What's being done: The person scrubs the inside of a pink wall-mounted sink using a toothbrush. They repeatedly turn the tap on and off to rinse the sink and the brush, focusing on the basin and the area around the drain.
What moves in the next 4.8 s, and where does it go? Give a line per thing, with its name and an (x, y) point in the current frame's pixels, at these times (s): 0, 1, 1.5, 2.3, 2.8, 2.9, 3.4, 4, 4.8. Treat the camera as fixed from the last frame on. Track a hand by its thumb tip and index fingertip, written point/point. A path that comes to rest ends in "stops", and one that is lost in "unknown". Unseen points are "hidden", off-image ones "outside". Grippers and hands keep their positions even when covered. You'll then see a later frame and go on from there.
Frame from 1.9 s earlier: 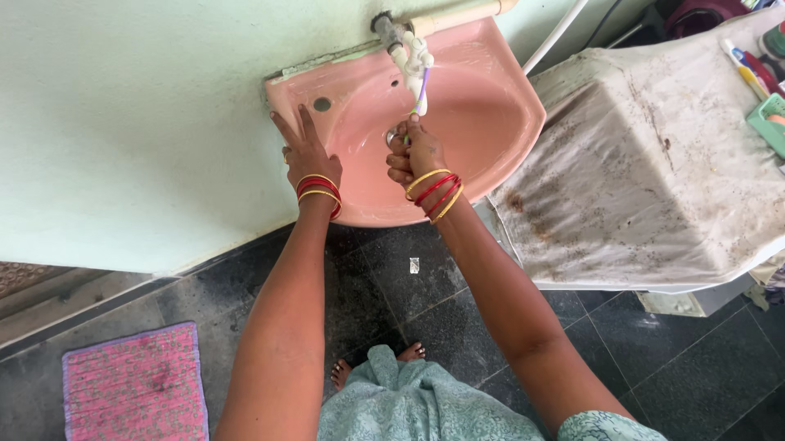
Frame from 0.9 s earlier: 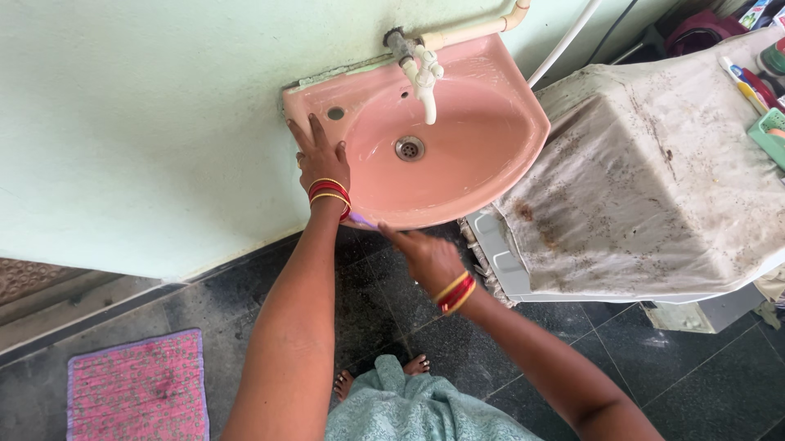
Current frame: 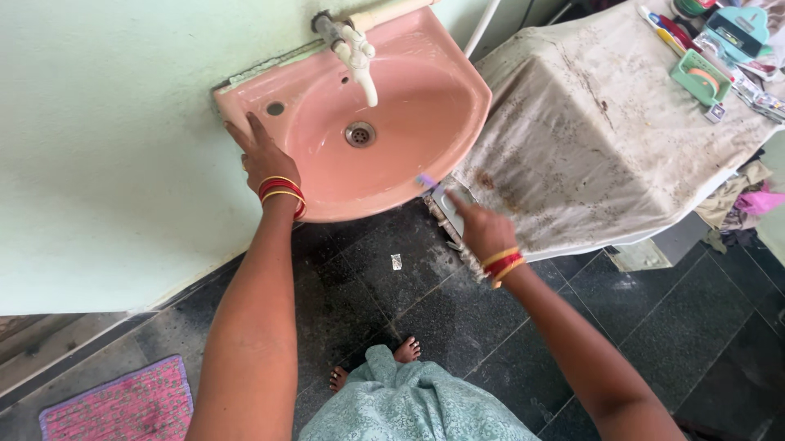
purple and green toothbrush: (444, 197) (456, 167) (477, 157) (439, 197) (389, 219) (369, 218) (331, 222) (379, 209) (435, 199)
left hand: (270, 148)/(248, 112) (295, 153)/(250, 116) (294, 152)/(248, 115) (292, 154)/(243, 117) (267, 148)/(239, 115) (272, 151)/(242, 121) (280, 159)/(254, 135) (283, 178)/(252, 138) (281, 184)/(253, 142)
right hand: (461, 209)/(441, 185) (474, 183)/(458, 162) (503, 179)/(478, 154) (456, 218)/(441, 188) (413, 244)/(393, 211) (392, 241)/(369, 208) (360, 248)/(335, 216) (403, 233)/(383, 202) (457, 224)/(438, 190)

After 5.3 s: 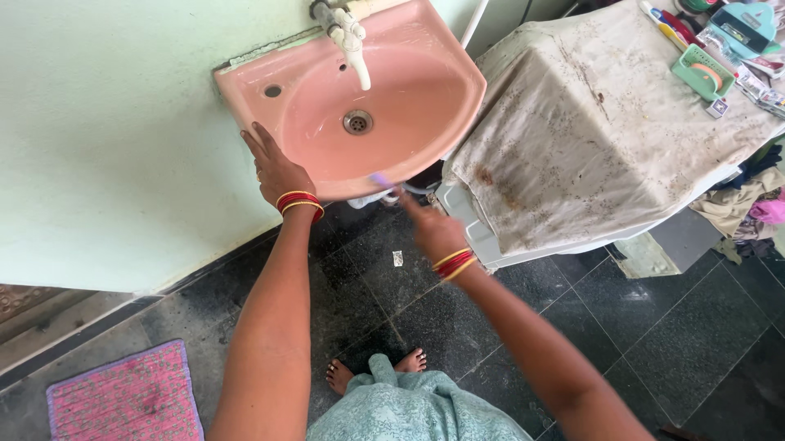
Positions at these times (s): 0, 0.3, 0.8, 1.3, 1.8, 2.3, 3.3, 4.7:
purple and green toothbrush: (400, 192) (411, 180) (423, 186) (441, 165) (459, 163) (484, 124) (349, 203) (475, 84)
left hand: (279, 164)/(253, 123) (281, 163)/(255, 120) (280, 161)/(254, 119) (280, 161)/(256, 118) (280, 160)/(255, 117) (280, 163)/(255, 120) (281, 156)/(258, 124) (291, 158)/(269, 119)
right hand: (425, 217)/(399, 185) (426, 200)/(410, 166) (446, 211)/(424, 180) (459, 191)/(444, 164) (477, 190)/(459, 162) (500, 148)/(486, 122) (371, 224)/(351, 194) (489, 86)/(486, 87)

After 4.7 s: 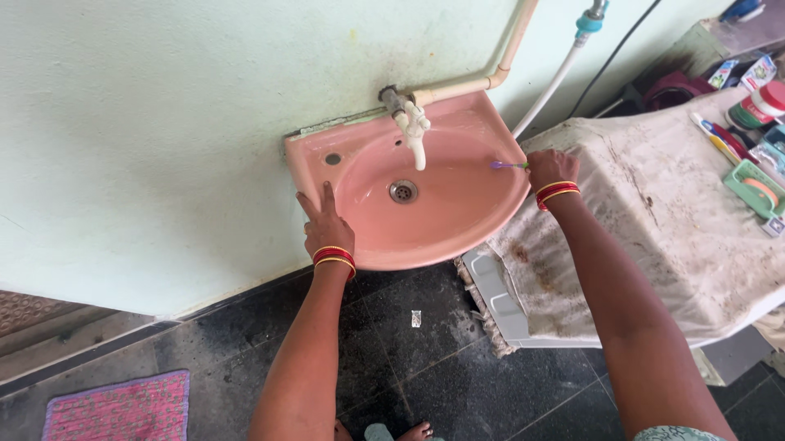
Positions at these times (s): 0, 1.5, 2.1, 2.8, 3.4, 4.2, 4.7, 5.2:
purple and green toothbrush: (521, 165) (459, 131) (506, 146) (512, 156) hidden hidden (417, 149) (505, 152)
left hand: (340, 220)/(325, 182) (346, 213)/(331, 173) (345, 213)/(330, 173) (343, 209)/(327, 170) (344, 207)/(328, 168) stops
right hand: (536, 169)/(532, 170) (462, 119)/(462, 118) (518, 132)/(513, 135) (522, 140)/(520, 146) (459, 129)/(453, 126) (455, 146)/(452, 141) (432, 139)/(429, 133) (516, 134)/(513, 141)

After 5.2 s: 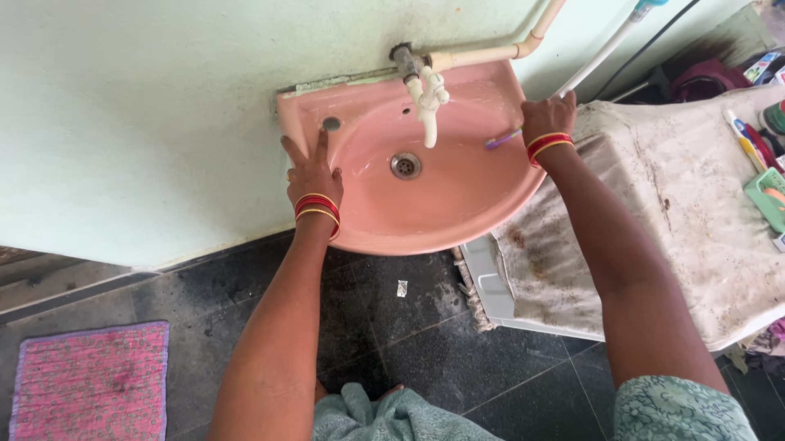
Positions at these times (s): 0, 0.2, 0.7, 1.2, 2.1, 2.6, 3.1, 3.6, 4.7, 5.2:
purple and green toothbrush: (515, 132) (462, 101) (528, 135) (484, 102) (526, 151) (462, 112) (497, 194) (506, 170) (431, 216) (425, 206)
right hand: (530, 113)/(526, 121) (481, 87)/(474, 85) (544, 128)/(548, 129) (501, 86)/(500, 83) (541, 130)/(541, 129) (479, 102)/(477, 104) (528, 184)/(528, 184) (514, 164)/(516, 161) (450, 217)/(461, 214) (439, 211)/(445, 204)

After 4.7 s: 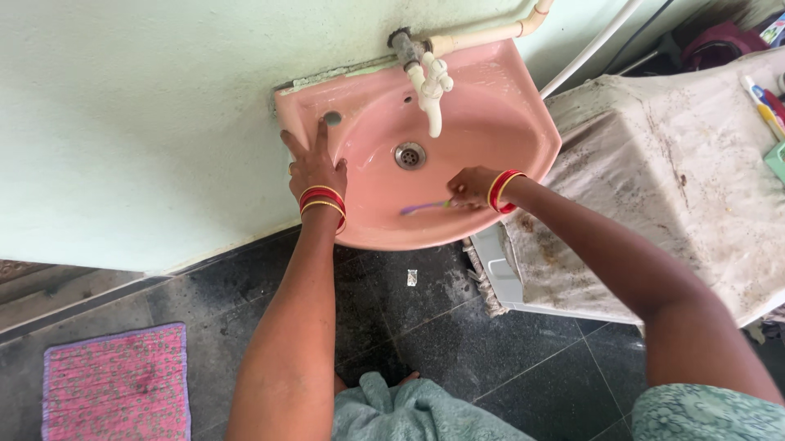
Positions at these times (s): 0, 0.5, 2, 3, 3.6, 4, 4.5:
purple and green toothbrush: (437, 205) (430, 194) (428, 222) (378, 213) (378, 194) (385, 130) (460, 108)
left hand: (341, 165)/(318, 118) (343, 166)/(320, 119) (342, 162)/(318, 116) (346, 161)/(319, 114) (346, 161)/(318, 116) (347, 156)/(299, 100) (347, 157)/(297, 101)
right hand: (456, 204)/(468, 201) (444, 198)/(451, 191) (450, 226)/(440, 219) (387, 222)/(386, 220) (381, 201)/(380, 199) (391, 153)/(390, 129) (453, 130)/(459, 124)

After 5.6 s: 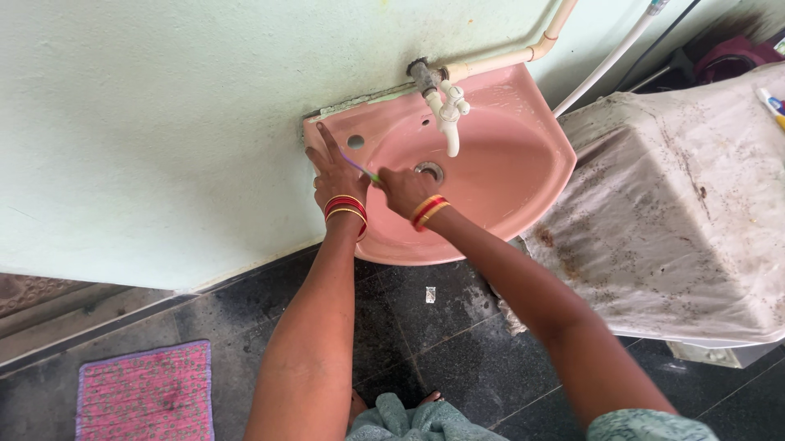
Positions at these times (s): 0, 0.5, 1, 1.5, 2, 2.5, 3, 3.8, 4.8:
purple and green toothbrush: (368, 174) (366, 160) (433, 144) (490, 120) (474, 176) (473, 185) (467, 194) (470, 179) (391, 166)
white plastic tap handle: (455, 102) (455, 102) (455, 102) (455, 102) (455, 102) (455, 102) (462, 81) (449, 90) (443, 126)
left hand: (368, 179)/(315, 125) (372, 177)/(315, 122) (371, 177)/(316, 124) (372, 178)/(317, 124) (367, 175)/(315, 123) (366, 175)/(310, 123) (461, 113)/(470, 69) (474, 85)/(448, 93) (416, 103)/(460, 112)
right hand: (377, 182)/(385, 182) (374, 170)/(384, 169) (441, 163)/(444, 161) (487, 144)/(487, 144) (480, 187)/(487, 190) (489, 198)/(492, 196) (485, 198)/(488, 196) (487, 186)/(487, 186) (471, 71)/(459, 89)

